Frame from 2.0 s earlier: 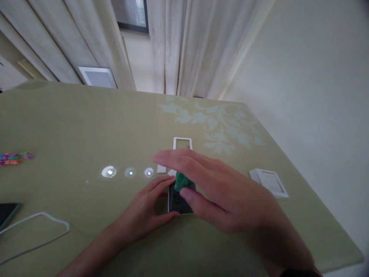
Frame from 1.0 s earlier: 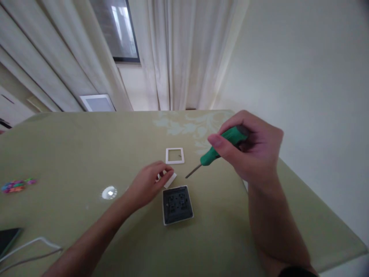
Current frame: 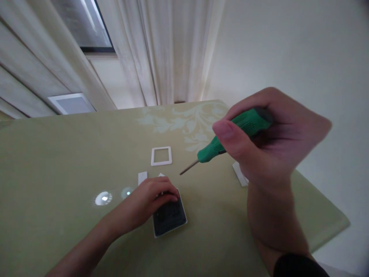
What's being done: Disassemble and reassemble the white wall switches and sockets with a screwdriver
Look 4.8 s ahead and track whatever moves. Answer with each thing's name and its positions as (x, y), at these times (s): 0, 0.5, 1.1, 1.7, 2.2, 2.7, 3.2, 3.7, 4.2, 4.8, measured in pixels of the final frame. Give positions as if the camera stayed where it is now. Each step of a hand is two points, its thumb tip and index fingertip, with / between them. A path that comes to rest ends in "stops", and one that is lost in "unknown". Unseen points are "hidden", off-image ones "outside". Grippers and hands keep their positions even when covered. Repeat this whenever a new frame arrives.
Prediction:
green-handled screwdriver: (224, 143) (219, 141) (222, 148) (182, 175) (175, 178) (177, 176) (177, 177) (165, 200) (160, 194) (161, 190)
white switch box with dark interior: (170, 215) (170, 215) (170, 215) (161, 215) (158, 212) (157, 212) stops
left hand: (174, 193)/(177, 201) (178, 201)/(181, 206) (179, 207)/(182, 209) (160, 225)/(159, 194) stops
right hand: (203, 129)/(228, 132) (190, 137)/(217, 134) (191, 138)/(219, 146) (162, 184)/(176, 174) (157, 186)/(169, 178) (160, 179)/(171, 173) (160, 179)/(172, 173) (147, 221)/(149, 190) (165, 202)/(143, 178) (163, 201)/(143, 175)

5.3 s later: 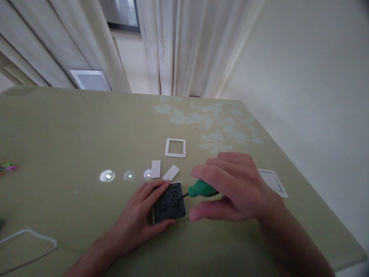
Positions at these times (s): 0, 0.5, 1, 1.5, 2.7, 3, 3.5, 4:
green-handled screwdriver: (199, 189) (197, 185) (200, 187) (207, 193) (194, 192) (192, 188) (190, 192) (194, 184)
right hand: (194, 209)/(193, 176) (195, 191)/(184, 175) (194, 201)/(187, 177) (190, 198)/(192, 182) (182, 210)/(183, 172) (191, 201)/(182, 181) (189, 215)/(181, 189) (187, 202)/(182, 177)

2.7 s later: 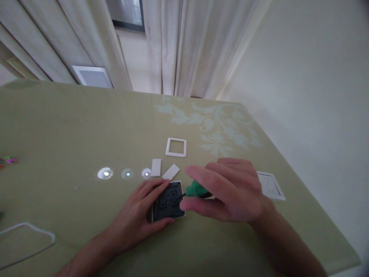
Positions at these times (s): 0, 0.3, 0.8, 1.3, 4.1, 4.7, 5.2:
green-handled screwdriver: (195, 190) (194, 187) (192, 190) (196, 183) hidden (218, 179) (218, 179)
white switch box with dark interior: (168, 202) (168, 201) (168, 202) (170, 203) (181, 221) stops
white rocker plate: (156, 167) (156, 167) (156, 167) (156, 167) (173, 221) (170, 217) (170, 217)
white rocker plate: (171, 172) (171, 172) (171, 172) (171, 172) (171, 172) (166, 173) (159, 176)
left hand: (167, 214)/(171, 182) (168, 213)/(171, 181) (167, 214)/(170, 182) (169, 215)/(173, 184) (172, 206)/(182, 194) (155, 176)/(169, 171) (159, 180)/(163, 177)
right hand: (184, 207)/(186, 171) (193, 199)/(184, 179) (191, 213)/(183, 187) (189, 200)/(184, 176) unknown

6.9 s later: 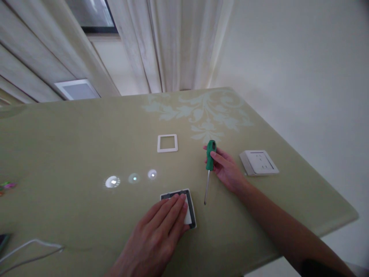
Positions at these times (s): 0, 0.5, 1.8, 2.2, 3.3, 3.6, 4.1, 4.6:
green-handled screwdriver: (210, 163) (216, 163) (165, 192) (176, 167) (280, 156) (263, 157) (267, 161) (166, 194)
white switch box with dark interior: (180, 210) (184, 198) (162, 182) (163, 185) (185, 196) (219, 186) (229, 180) (230, 185)
white square switch frame: (168, 143) (168, 143) (161, 179) (163, 184) (185, 193) (218, 182) (230, 176) (232, 182)
white rocker plate: hidden hidden (158, 179) (159, 184) (184, 189) (218, 179) (229, 174) (231, 179)
white rocker plate: (187, 213) (188, 201) hidden (168, 183) (187, 200) (222, 187) (232, 181) (233, 185)
white wall socket: (259, 163) (259, 163) (259, 163) (259, 163) (257, 162) (247, 164) (251, 171) (262, 186)
left hand: (186, 224)/(191, 205) (187, 207)/(190, 192) (160, 197)/(153, 163) (162, 200)/(160, 169) (179, 200)/(179, 173) (212, 187)/(206, 161) (217, 176)/(207, 154) (173, 174)/(172, 165)
right hand: (210, 152)/(205, 148) (210, 151)/(203, 148) (163, 201)/(164, 191) (174, 174)/(169, 169) (269, 152)/(273, 155) (256, 154)/(259, 154) (257, 156)/(262, 153) (150, 204)/(148, 183)

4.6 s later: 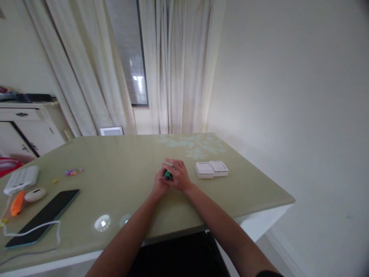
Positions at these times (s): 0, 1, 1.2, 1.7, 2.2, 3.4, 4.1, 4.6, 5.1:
right hand: (160, 178)/(161, 166) (167, 173)/(167, 166) (167, 173)/(167, 166) (167, 173)/(167, 166) (167, 173)/(167, 166) (168, 172)/(169, 166) (166, 173)/(167, 168) stops

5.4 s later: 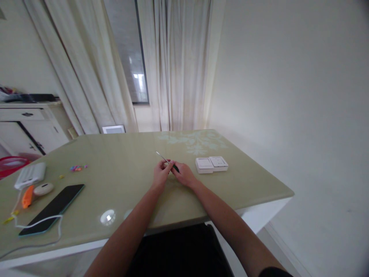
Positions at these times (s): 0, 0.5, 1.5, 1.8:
green-handled screwdriver: (173, 166) (216, 147) (224, 167) (217, 173)
white switch box with dark interior: (204, 165) (204, 165) (196, 173) (187, 179)
white square switch frame: (204, 163) (204, 163) (196, 171) (187, 177)
white rocker plate: (204, 162) (204, 162) (195, 169) (186, 174)
white rocker plate: (205, 165) (205, 165) (196, 172) (188, 179)
white wall socket: (219, 163) (219, 163) (211, 169) (204, 175)
left hand: (171, 161)/(170, 160) (171, 160)/(171, 158) (193, 174)/(191, 167) (185, 188)/(183, 172)
right hand: (167, 169)/(169, 166) (209, 148)/(212, 146) (215, 161)/(214, 162) (210, 166)/(209, 169)

